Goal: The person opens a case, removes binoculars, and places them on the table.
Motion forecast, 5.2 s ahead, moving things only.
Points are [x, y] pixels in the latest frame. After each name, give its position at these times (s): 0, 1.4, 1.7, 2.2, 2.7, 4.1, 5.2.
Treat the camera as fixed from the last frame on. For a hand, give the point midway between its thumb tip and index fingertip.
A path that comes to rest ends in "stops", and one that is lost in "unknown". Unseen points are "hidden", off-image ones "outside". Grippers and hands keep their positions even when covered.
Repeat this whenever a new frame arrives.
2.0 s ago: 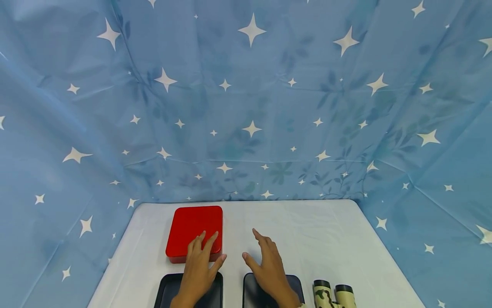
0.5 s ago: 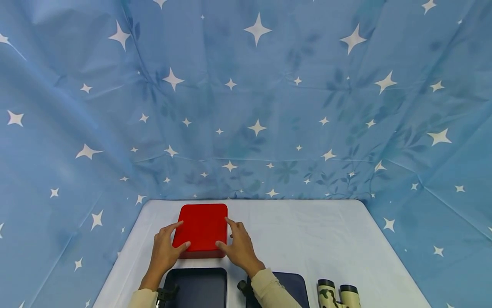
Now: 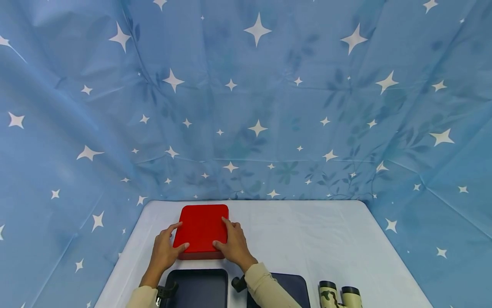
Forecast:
red square lid: [202, 228] [202, 226] [202, 226] [203, 225] [208, 224] [243, 224] [262, 228]
left hand: [187, 235] [189, 236] [189, 237] [190, 235] [196, 234] [231, 235] [251, 239]
right hand: [221, 231] [220, 236] [220, 236] [222, 234] [228, 233] [263, 234] [282, 239]

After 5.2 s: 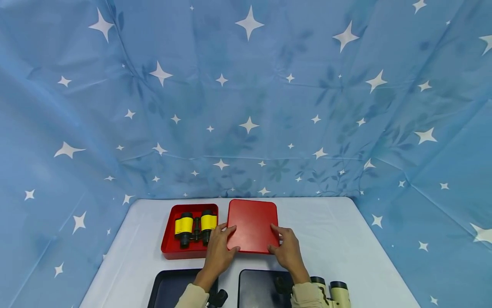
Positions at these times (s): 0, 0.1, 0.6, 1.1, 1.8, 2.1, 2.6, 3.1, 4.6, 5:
red square lid: [253, 226] [254, 227] [257, 232] [257, 234] stops
left hand: [242, 238] [243, 239] [247, 243] [247, 245] [247, 245] [247, 245] [248, 245] [247, 237] [199, 219] [186, 220]
right hand: [273, 237] [274, 237] [277, 242] [277, 245] [276, 246] [276, 246] [276, 245] [270, 234] [227, 219] [217, 221]

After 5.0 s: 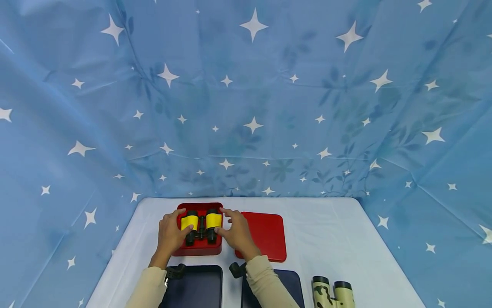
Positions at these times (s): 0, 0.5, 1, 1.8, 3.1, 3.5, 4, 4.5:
yellow and black binoculars: [201, 225] [201, 225] [202, 225] [202, 225] [195, 224] [196, 223] [202, 222] [214, 222]
left hand: [191, 218] [191, 220] [197, 221] [196, 220] [190, 220] [190, 220] [196, 219] [207, 220]

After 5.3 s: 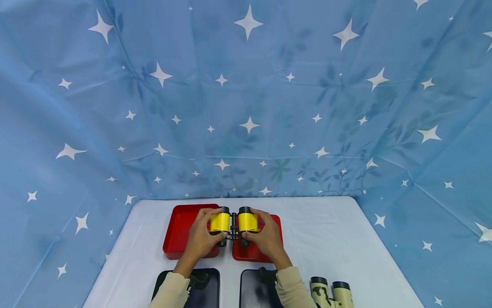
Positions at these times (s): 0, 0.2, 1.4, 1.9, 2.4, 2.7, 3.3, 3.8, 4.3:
yellow and black binoculars: [234, 225] [239, 225] [275, 230] [287, 234] [294, 236] [297, 238] [300, 240] [304, 242] [309, 245]
left hand: [228, 222] [232, 223] [266, 226] [277, 229] [284, 232] [288, 234] [291, 236] [295, 237] [300, 240]
right hand: [250, 222] [256, 222] [293, 229] [305, 233] [313, 236] [316, 238] [319, 241] [323, 242] [328, 245]

